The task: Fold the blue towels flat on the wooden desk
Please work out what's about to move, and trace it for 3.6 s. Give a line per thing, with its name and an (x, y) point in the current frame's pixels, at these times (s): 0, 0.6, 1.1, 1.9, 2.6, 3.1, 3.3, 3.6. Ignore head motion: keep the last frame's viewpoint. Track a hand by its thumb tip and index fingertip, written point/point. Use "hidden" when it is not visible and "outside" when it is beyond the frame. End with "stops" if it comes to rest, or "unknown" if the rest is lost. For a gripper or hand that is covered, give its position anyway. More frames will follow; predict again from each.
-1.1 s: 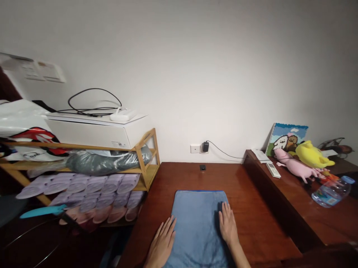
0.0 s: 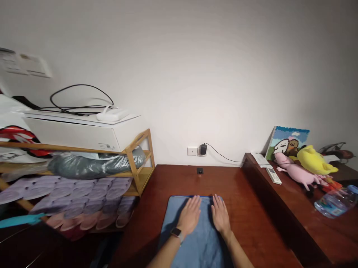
left hand: (199, 211)/(200, 200) (169, 203)/(166, 195) (220, 259)/(222, 241) (190, 254)/(192, 235) (203, 218)/(205, 206) (173, 213)/(173, 200) (171, 216)/(171, 202) (202, 231)/(206, 217)
right hand: (213, 209)/(213, 199) (209, 209)/(210, 199) (221, 230)/(220, 219) (206, 239)/(206, 225) (209, 209)/(211, 200) (210, 209)/(212, 200) (208, 210)/(210, 200) (206, 224)/(206, 213)

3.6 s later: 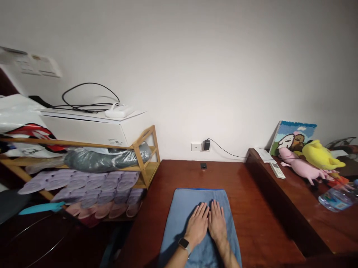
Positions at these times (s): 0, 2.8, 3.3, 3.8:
gray-blue towel: (200, 225) hidden outside outside
left hand: (205, 220)/(209, 208) (158, 228)/(161, 218) stops

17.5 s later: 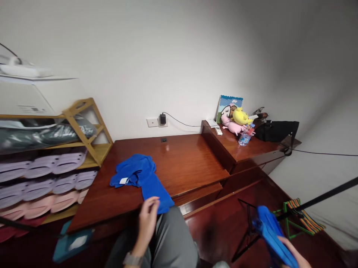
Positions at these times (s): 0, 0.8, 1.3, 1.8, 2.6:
folded royal blue towel: hidden (140, 187) (135, 179) (130, 180) (129, 165)
folded medium blue towel: hidden (145, 181) (142, 163) (142, 163) (132, 158)
left hand: (157, 201)/(157, 199) (149, 182)/(141, 169) (141, 190)/(131, 182) (142, 199)/(136, 189) (138, 174)/(135, 168)

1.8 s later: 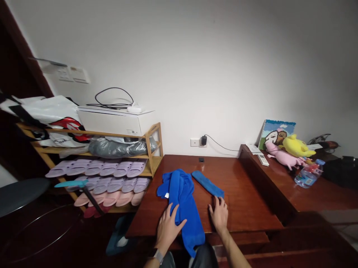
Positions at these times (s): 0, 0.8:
folded royal blue towel: (175, 194) (175, 177)
folded medium blue towel: (208, 185) (192, 180)
left hand: (183, 217)/(179, 205) (181, 188)/(179, 181)
right hand: (211, 204)/(213, 197) (185, 209)/(187, 198)

